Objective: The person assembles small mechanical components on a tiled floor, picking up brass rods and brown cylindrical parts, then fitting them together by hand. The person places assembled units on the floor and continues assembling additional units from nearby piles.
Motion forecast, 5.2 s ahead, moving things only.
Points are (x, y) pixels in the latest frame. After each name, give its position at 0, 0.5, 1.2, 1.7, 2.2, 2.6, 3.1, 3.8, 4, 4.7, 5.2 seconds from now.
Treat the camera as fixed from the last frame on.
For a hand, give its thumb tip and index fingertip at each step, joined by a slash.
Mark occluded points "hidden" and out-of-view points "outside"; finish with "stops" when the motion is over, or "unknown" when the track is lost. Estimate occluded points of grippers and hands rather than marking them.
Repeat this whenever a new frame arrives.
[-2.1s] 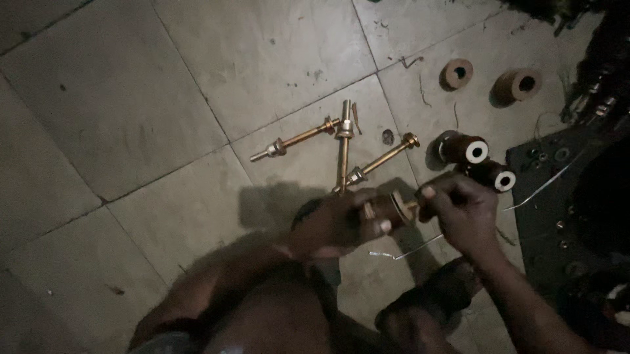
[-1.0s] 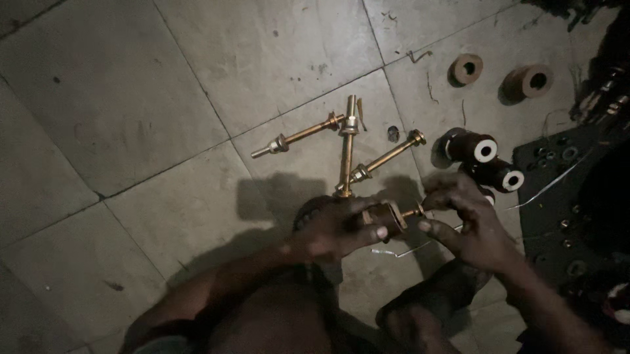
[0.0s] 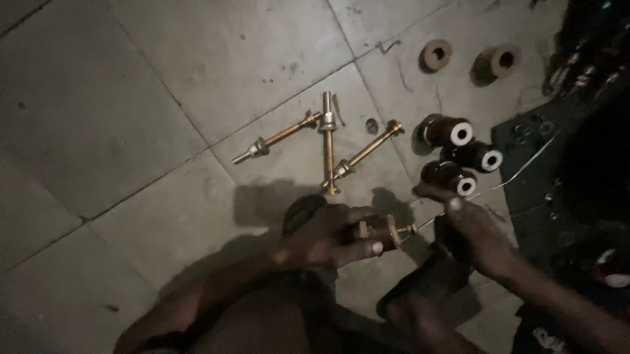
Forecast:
assembled brown insulator bushing: (374, 233) (369, 236) (367, 232) (372, 236) (374, 245) (377, 245) (376, 239) (372, 242) (332, 193) (241, 111) (240, 110)
brass flange nut: (411, 229) (400, 234) (394, 228) (399, 232) (401, 245) (403, 244) (401, 236) (398, 242) hidden hidden hidden
left hand: (374, 249)/(378, 222) (376, 249)/(377, 227) (372, 244)/(370, 214) (376, 250)/(381, 222) (378, 263)/(394, 232) (375, 268)/(383, 226) (382, 254)/(379, 221) (377, 255)/(384, 229) (339, 214)/(339, 189) (278, 141)/(246, 86) (365, 185)/(346, 160)
right hand: (430, 222)/(425, 190) (422, 231)/(421, 191) (410, 238)/(410, 191) (406, 243)/(403, 211) (410, 240)/(400, 228) (413, 233)/(412, 227) (415, 238)/(413, 192) (433, 262)/(412, 206) (449, 267)/(438, 207) (420, 286)/(407, 256) (368, 273)/(352, 251)

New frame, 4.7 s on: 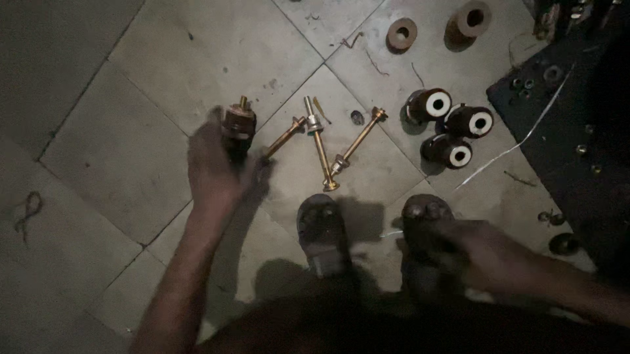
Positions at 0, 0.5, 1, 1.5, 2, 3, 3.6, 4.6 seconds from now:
brass rod with steel nut: (358, 142) (363, 137) (372, 169) (327, 234) (316, 225) (355, 194) (354, 197) (334, 188)
brass rod with steel nut: (319, 144) (319, 144) (320, 138) (296, 147) stops
brass flange nut: (379, 115) (379, 115) (407, 158) (334, 263) (350, 237) (384, 183) (384, 182) (379, 164)
left hand: (265, 148)/(224, 108) (352, 171)/(331, 152) (351, 187)/(349, 176) (305, 197)/(312, 176) (294, 221)/(301, 199) (353, 206)/(341, 203) (349, 214)/(340, 204) (339, 202)/(334, 195)
right hand: (440, 264)/(424, 236) (381, 257)/(362, 237) (398, 224)/(384, 207) (357, 245)/(345, 213) (325, 270)/(319, 252) (399, 189)/(390, 173) (394, 183)/(382, 172) (402, 202)/(395, 172)

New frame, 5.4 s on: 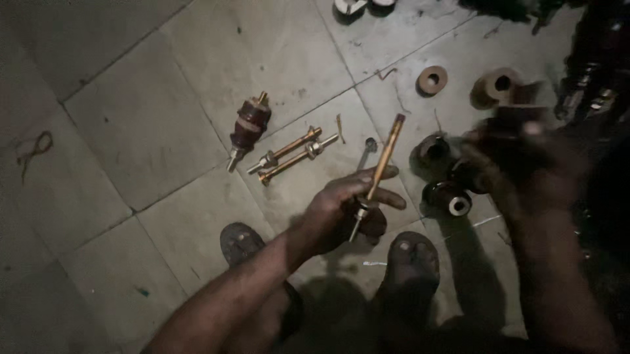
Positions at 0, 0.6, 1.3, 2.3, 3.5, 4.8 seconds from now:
brass rod with steel nut: (378, 177) (419, 181) (356, 150) (367, 161) (361, 172) (389, 172)
long brown porcelain insulator: (512, 123) (468, 118) (358, 152) (367, 161) (362, 177) (389, 172)
gray-brown flat washer: hidden hidden hidden (423, 116) (409, 111) (409, 111)
left hand: (362, 179)/(391, 174) (398, 183)/(420, 193) (364, 153)/(369, 157) (385, 170)/(377, 152) (348, 153)/(369, 167) (396, 165)/(396, 158)
right hand: (532, 130)/(510, 111) (484, 132)/(456, 115) (473, 155)/(491, 118) (428, 173)/(422, 133) (505, 128)/(522, 112) (488, 113)/(501, 86)

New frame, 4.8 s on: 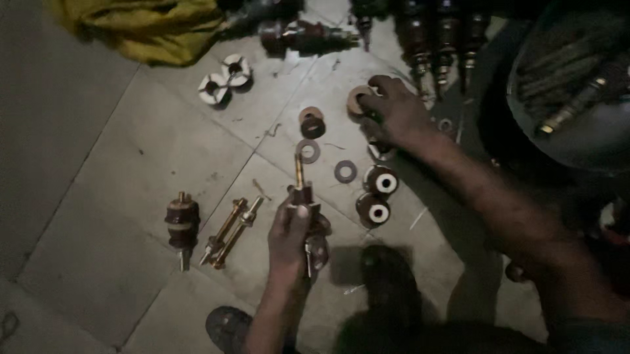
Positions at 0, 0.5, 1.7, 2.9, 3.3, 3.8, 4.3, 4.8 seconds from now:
brass rod with steel nut: (303, 213) (315, 216) (288, 213) (329, 223) (315, 215) (237, 221) (257, 218) (263, 220)
long brown porcelain insulator: (303, 213) (315, 216) (291, 220) (329, 237) (318, 229) (247, 233) (265, 229) (270, 231)
short brown porcelain insulator cap: (381, 149) (381, 149) hidden (335, 197) (317, 192) (226, 207) (248, 201) (256, 202)
tan cork washer: (361, 100) (361, 119) (287, 206) (329, 220) (313, 212) (232, 224) (251, 218) (257, 220)
dark brown washer: (312, 127) (312, 127) (312, 127) (312, 127) (312, 127) (311, 127) (329, 155) hidden
left hand: (303, 207)/(307, 198) (329, 227)/(319, 199) (272, 200)/(297, 196) (311, 210)/(336, 202) (291, 203)/(319, 196) (200, 227)/(240, 195) (219, 218)/(258, 191) (229, 218)/(268, 197)
right hand: (367, 123)/(364, 100) (368, 137)/(367, 114) (363, 149)/(362, 104) (337, 202)/(340, 159) (335, 186)/(331, 139) (324, 135)/(310, 115) (331, 155)/(327, 144) (325, 152)/(327, 134)

